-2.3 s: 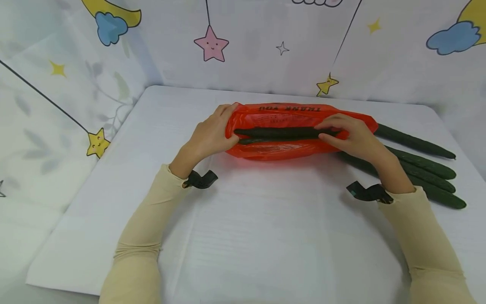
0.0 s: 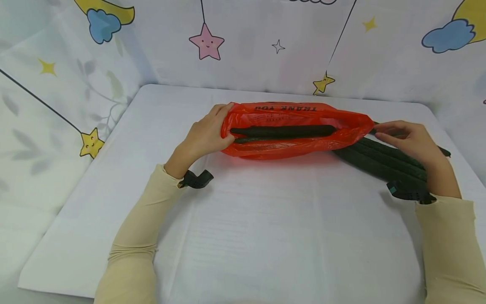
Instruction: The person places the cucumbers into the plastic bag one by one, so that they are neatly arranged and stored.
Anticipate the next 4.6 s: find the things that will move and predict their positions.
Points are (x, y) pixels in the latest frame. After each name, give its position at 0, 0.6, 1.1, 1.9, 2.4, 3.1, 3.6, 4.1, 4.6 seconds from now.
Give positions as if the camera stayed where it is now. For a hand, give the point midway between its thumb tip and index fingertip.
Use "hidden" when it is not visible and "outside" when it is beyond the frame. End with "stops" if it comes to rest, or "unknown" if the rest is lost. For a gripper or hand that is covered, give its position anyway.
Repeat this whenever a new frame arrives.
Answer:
straight dark green cucumber: (395, 154) (395, 154) (395, 154) (395, 152) (396, 149) (396, 148) (400, 144) (400, 141) (401, 137)
right hand: (381, 132) (376, 141) (381, 144) (381, 142) (383, 140) (382, 140) (386, 135) (388, 133) (390, 128)

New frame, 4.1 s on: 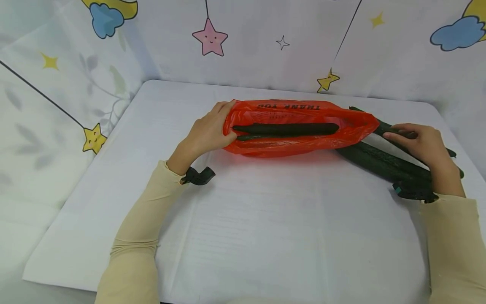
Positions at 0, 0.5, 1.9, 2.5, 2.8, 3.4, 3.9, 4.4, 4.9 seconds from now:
straight dark green cucumber: (406, 141) (407, 137) (399, 127) (386, 131) (376, 133) (355, 132) (337, 131) (319, 132) (306, 131)
right hand: (393, 132) (395, 127) (393, 122) (374, 128) (362, 132) (339, 131) (321, 131) (305, 133) (294, 133)

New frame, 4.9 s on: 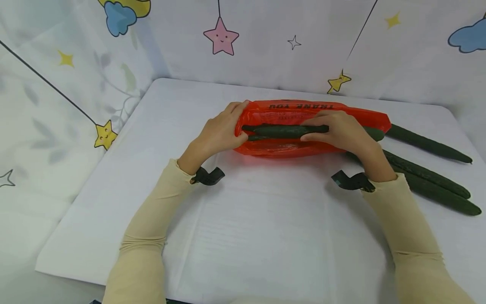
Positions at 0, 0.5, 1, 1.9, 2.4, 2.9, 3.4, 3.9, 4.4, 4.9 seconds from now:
straight dark green cucumber: (317, 132) (306, 132) (302, 127) (298, 123) stops
right hand: (305, 134) (296, 131) (292, 127) (288, 122) (288, 119) (287, 120) (289, 121) (291, 122) (295, 125) (302, 128)

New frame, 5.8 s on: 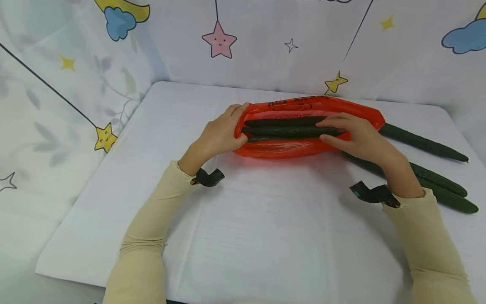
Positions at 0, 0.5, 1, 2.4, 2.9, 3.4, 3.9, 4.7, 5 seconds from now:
long cucumber with curved tip: (409, 182) (409, 182) (409, 182) (408, 181) (406, 179) (404, 182) (406, 181) (395, 180) (388, 175)
right hand: (322, 134) (336, 139) (359, 146) (374, 161) (377, 171) (381, 178) (386, 177) (376, 180) (369, 176)

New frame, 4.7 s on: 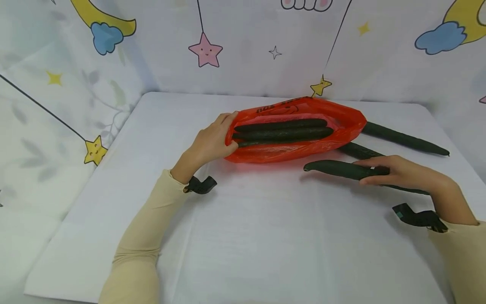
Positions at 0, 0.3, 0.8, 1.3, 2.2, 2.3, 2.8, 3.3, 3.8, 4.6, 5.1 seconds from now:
long cucumber with curved tip: (380, 176) (373, 171) (359, 162) (341, 153) (314, 146) (311, 146) (296, 146) (286, 142) (283, 135) (284, 132) (286, 131)
right hand: (362, 177) (355, 174) (341, 167) (326, 160) (304, 152) (301, 151) (288, 151) (278, 149) (279, 141) (281, 133) (281, 131)

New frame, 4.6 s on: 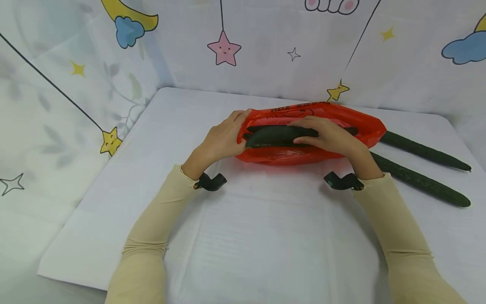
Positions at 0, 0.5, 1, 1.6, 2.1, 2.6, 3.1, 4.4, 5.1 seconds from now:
right hand: (296, 135) (296, 134) (291, 137) (293, 139) (299, 138) (303, 139) (316, 138) (356, 152) (378, 155)

